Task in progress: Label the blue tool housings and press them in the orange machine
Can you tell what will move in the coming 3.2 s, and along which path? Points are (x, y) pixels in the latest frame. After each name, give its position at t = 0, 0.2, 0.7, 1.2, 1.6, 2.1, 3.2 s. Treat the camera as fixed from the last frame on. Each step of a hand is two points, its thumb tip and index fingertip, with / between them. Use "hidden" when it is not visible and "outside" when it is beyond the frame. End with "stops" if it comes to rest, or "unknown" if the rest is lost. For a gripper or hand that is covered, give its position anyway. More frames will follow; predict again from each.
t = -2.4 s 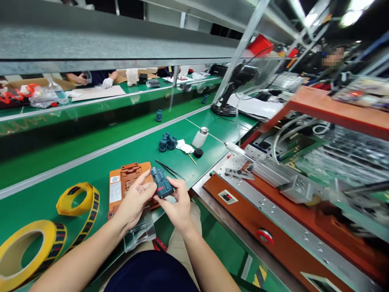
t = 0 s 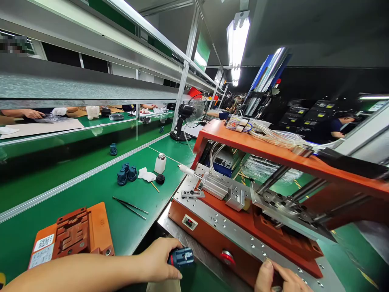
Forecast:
left hand: (182, 285)/(184, 259) (182, 283)/(184, 260) (180, 279)/(184, 259) (179, 277)/(183, 252) (180, 276)/(184, 253) stops

